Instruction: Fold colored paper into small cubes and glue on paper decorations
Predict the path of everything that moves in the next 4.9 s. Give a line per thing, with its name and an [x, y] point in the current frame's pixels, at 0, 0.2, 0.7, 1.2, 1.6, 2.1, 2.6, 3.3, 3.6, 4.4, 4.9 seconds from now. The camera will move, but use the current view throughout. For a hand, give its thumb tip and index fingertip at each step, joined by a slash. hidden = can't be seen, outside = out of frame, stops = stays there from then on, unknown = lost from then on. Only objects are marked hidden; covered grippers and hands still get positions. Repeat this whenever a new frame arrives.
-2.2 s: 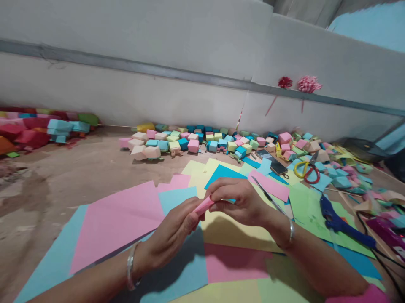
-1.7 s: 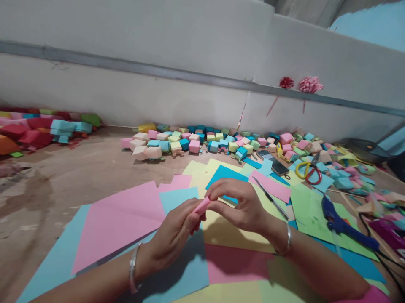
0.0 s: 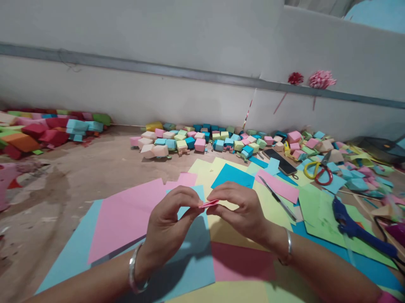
small folded pink paper: [209, 205] [211, 208] [204, 217] [202, 212] [202, 186] [203, 187] [206, 193] [211, 198] [209, 196] [211, 199] [214, 201]
left hand: [201, 209]/[203, 212] [198, 210]/[204, 213] [207, 209]/[206, 214] [208, 200]/[208, 197] [201, 192]/[194, 175] [202, 194]/[207, 197] [204, 198]/[208, 201] [209, 206]/[211, 212] [208, 201]/[210, 208] [217, 213]/[214, 212] [215, 208]/[209, 220]
right hand: [209, 209]/[208, 204] [215, 204]/[210, 207] [208, 212]/[208, 214] [217, 190]/[214, 200] [221, 184]/[219, 188] [204, 204]/[203, 207] [225, 189]/[223, 185] [227, 187]/[234, 195] [222, 187]/[228, 191] [225, 188]/[219, 182] [229, 191]/[229, 196]

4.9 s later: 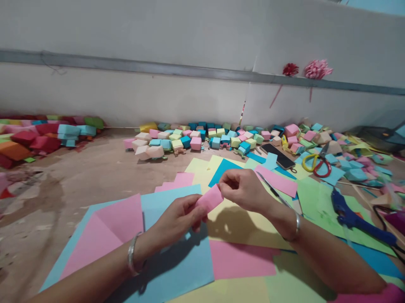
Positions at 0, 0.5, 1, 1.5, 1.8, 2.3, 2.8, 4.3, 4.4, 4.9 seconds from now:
small folded pink paper: [209, 200] [207, 205] [209, 217] [212, 214] [211, 214] [212, 215] [213, 212] [209, 215] [209, 214] [205, 222]
left hand: [211, 207]/[205, 220] [210, 215]/[204, 229] [198, 231]/[198, 236] [201, 229]/[200, 239] [206, 229]/[207, 237] [200, 228]/[206, 235] [207, 229]/[212, 226] [202, 256]/[204, 235] [203, 256]/[204, 234] [205, 262]/[203, 231]
right hand: [224, 189]/[224, 194] [218, 186]/[222, 194] [222, 205]/[218, 205] [223, 206]/[221, 206] [223, 208]/[220, 208] [224, 209]/[220, 207] [223, 209]/[222, 211] [207, 245]/[201, 230] [212, 240]/[204, 225] [222, 228]/[214, 212]

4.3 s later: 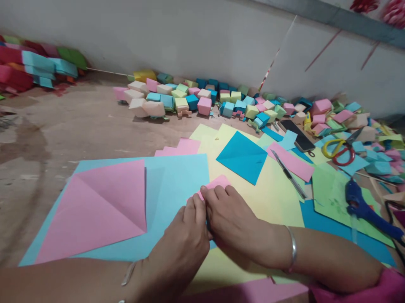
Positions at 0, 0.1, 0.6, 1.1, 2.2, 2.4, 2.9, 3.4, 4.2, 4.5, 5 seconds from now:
small folded pink paper: [213, 187] [212, 186] [207, 193] [207, 192] [210, 189] [214, 185] [207, 185] [212, 196] [217, 194] [218, 192] [219, 189]
left hand: [202, 225]/[205, 205] [203, 225]/[206, 205] [205, 229]/[204, 201] [203, 230]/[205, 202] [208, 227]/[202, 205] [188, 205]/[199, 203] [187, 197]/[196, 199] [202, 203]/[191, 199] [199, 203]/[201, 211] [198, 198]/[204, 209] [207, 198]/[205, 207]
right hand: [208, 215]/[203, 200] [214, 211]/[207, 196] [226, 201]/[217, 184] [231, 210]/[220, 184] unknown

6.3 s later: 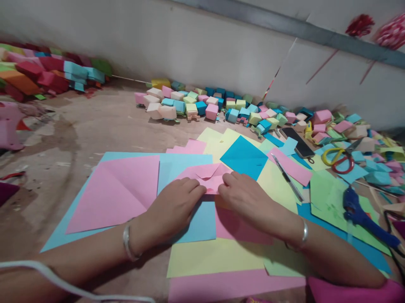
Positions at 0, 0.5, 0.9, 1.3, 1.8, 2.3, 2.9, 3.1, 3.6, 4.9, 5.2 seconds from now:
small folded pink paper: [208, 178] [208, 179] [209, 178] [211, 177] [207, 178] [204, 179] [209, 177] [208, 176] [209, 177] [214, 182] [211, 191]
left hand: [196, 198]/[202, 201] [196, 185]/[197, 181] [196, 186]/[192, 189] [196, 188]/[191, 190] [190, 192]/[177, 190] [183, 195]/[167, 187] [200, 209]/[205, 195] [201, 207]/[205, 193] [198, 199]/[196, 196] [189, 189]/[195, 193] [190, 188]/[195, 194]
right hand: [231, 193]/[231, 201] [227, 185]/[233, 188] [234, 184]/[236, 187] [239, 185]/[239, 189] [239, 185]/[237, 189] [240, 188]/[236, 191] [239, 188]/[234, 192] [225, 198]/[218, 197] [242, 212]/[239, 217] [248, 183]/[243, 185] [230, 182]/[223, 171]

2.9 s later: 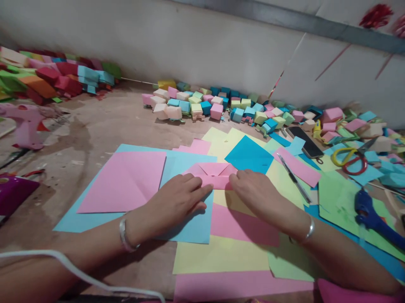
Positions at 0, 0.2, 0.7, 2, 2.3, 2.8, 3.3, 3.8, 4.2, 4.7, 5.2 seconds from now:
small folded pink paper: [213, 176] [213, 175] [214, 176] [218, 181] [216, 189] [210, 190] [212, 188] [211, 178] [214, 178] stops
left hand: [205, 207]/[210, 194] [206, 206]/[210, 191] [203, 198]/[201, 195] [194, 187]/[200, 192] [195, 186]/[200, 192] [177, 172]/[188, 178] [216, 229]/[202, 207] [196, 189]/[200, 190] [200, 183]/[200, 181] [200, 183]/[199, 175] [201, 183]/[198, 177]
right hand: [243, 188]/[239, 191] [230, 197]/[222, 196] [247, 211]/[244, 216] [253, 183]/[248, 185] [235, 181]/[228, 170] [239, 191]/[220, 196] [226, 195]/[230, 203] [231, 185]/[230, 191] [239, 183]/[237, 185] [235, 179]/[240, 183] [241, 178]/[240, 181]

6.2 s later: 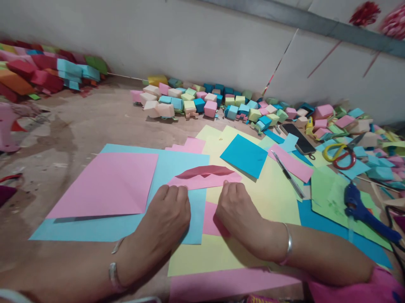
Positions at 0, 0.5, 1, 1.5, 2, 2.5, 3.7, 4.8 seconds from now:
small folded pink paper: [206, 178] [205, 178] [205, 178] [207, 176] [206, 178] [208, 179] [198, 174] [201, 171]
left hand: [173, 205]/[179, 210] [170, 209]/[174, 213] [197, 206]/[202, 188] [195, 195]/[196, 179] [196, 190]/[200, 177] [189, 184]/[194, 185] [175, 186]/[194, 174] [194, 181]/[193, 183]
right hand: [231, 204]/[231, 209] [236, 203]/[234, 210] [229, 205]/[210, 185] [229, 202]/[210, 183] [231, 182]/[223, 182] [231, 188]/[230, 199] [211, 186]/[204, 184] [213, 184]/[207, 185]

